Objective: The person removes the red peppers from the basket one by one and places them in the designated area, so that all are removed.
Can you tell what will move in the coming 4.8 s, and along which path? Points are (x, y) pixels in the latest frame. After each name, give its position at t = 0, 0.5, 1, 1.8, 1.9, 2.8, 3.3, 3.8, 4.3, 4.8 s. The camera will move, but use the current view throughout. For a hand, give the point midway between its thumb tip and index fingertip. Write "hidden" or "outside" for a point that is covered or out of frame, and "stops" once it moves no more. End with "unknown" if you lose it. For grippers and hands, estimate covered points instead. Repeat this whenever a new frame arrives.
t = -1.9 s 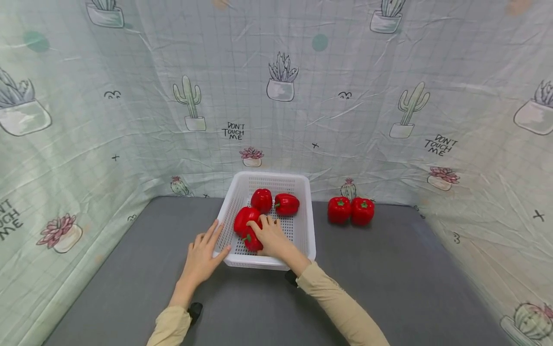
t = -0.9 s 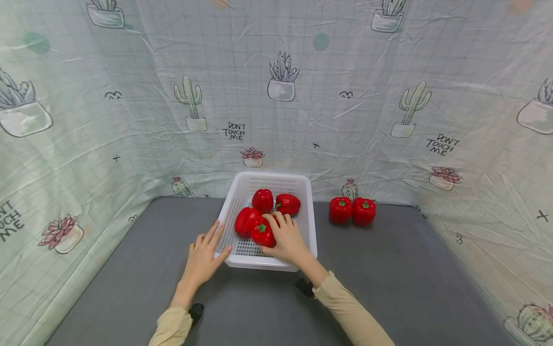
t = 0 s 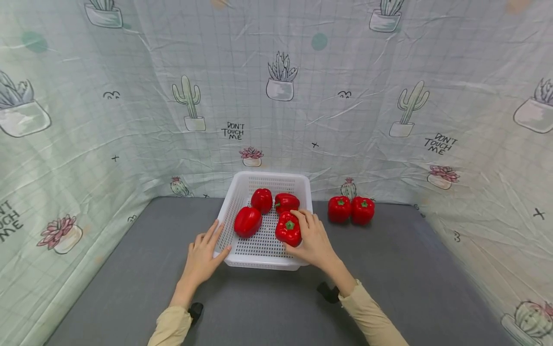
red bell pepper: (289, 229) (307, 231) (327, 230) (344, 232) stops
right hand: (286, 230) (305, 232) (326, 231) (342, 233) (343, 232) (341, 229) stops

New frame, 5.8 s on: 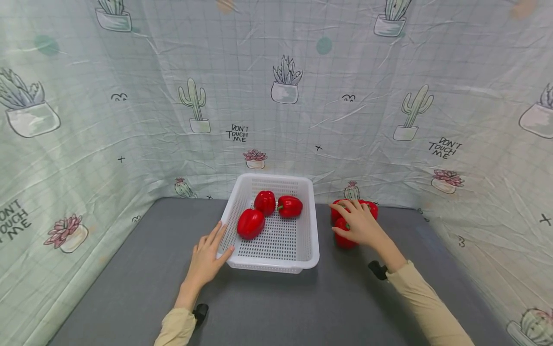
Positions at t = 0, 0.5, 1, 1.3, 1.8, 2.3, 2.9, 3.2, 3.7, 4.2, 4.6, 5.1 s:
right hand: (330, 218) (312, 199) (288, 187) (274, 184) (257, 187) (249, 198) (244, 211) (244, 215) (244, 219) (242, 223) (241, 226) (241, 228)

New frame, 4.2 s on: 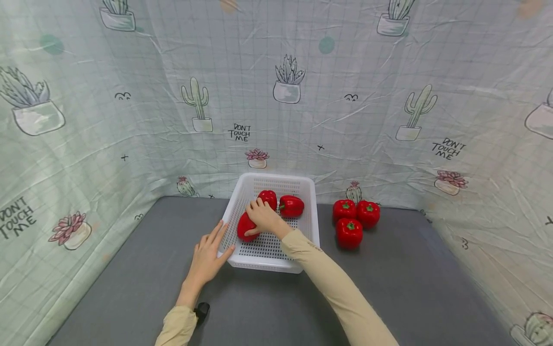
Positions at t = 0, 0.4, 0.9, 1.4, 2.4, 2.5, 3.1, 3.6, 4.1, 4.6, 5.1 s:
red bell pepper: (249, 226) (249, 227) (250, 227) (252, 220) (256, 219) (259, 220) (280, 229) (297, 240) (316, 242) (340, 248) (359, 249)
right hand: (244, 222) (243, 225) (242, 227) (243, 222) (248, 221) (251, 223) (271, 230) (288, 241) (308, 245) (331, 250) (352, 251)

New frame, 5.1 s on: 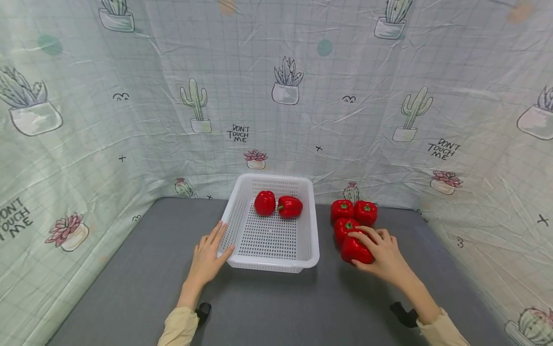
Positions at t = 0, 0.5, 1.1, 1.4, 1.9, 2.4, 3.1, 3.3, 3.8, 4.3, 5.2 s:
red bell pepper: (358, 248) (373, 244) (376, 239) (375, 236) stops
right hand: (351, 250) (366, 245) (371, 238) (371, 236) (370, 235) (367, 236) (365, 232) (365, 232) (365, 228) (344, 224) (299, 198)

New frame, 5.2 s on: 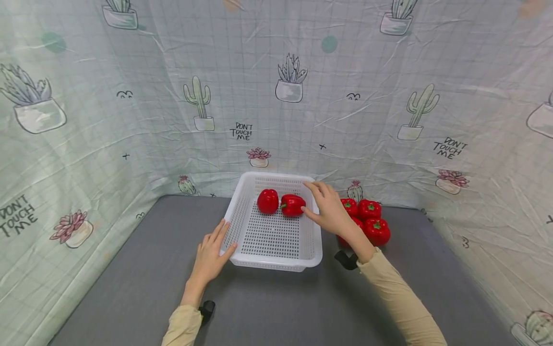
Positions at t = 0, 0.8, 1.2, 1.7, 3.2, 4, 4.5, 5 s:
right hand: (302, 197) (274, 171) (279, 172) (283, 179) (282, 207) stops

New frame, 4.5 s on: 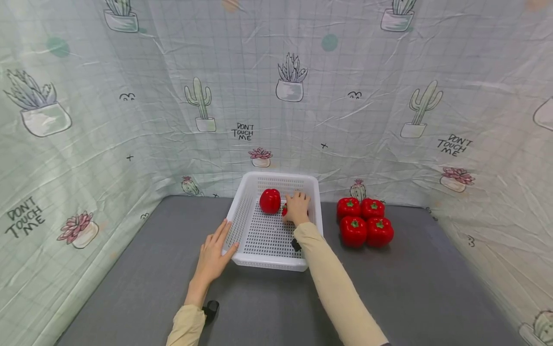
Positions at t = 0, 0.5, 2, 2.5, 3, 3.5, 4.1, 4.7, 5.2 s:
red bell pepper: (294, 209) (291, 208) (280, 191) (294, 203) (306, 214) (319, 226) (336, 243) (353, 251) (354, 254)
right hand: (283, 208) (282, 207) (271, 191) (287, 202) (297, 215) (308, 228) (327, 244) (346, 250) (348, 253)

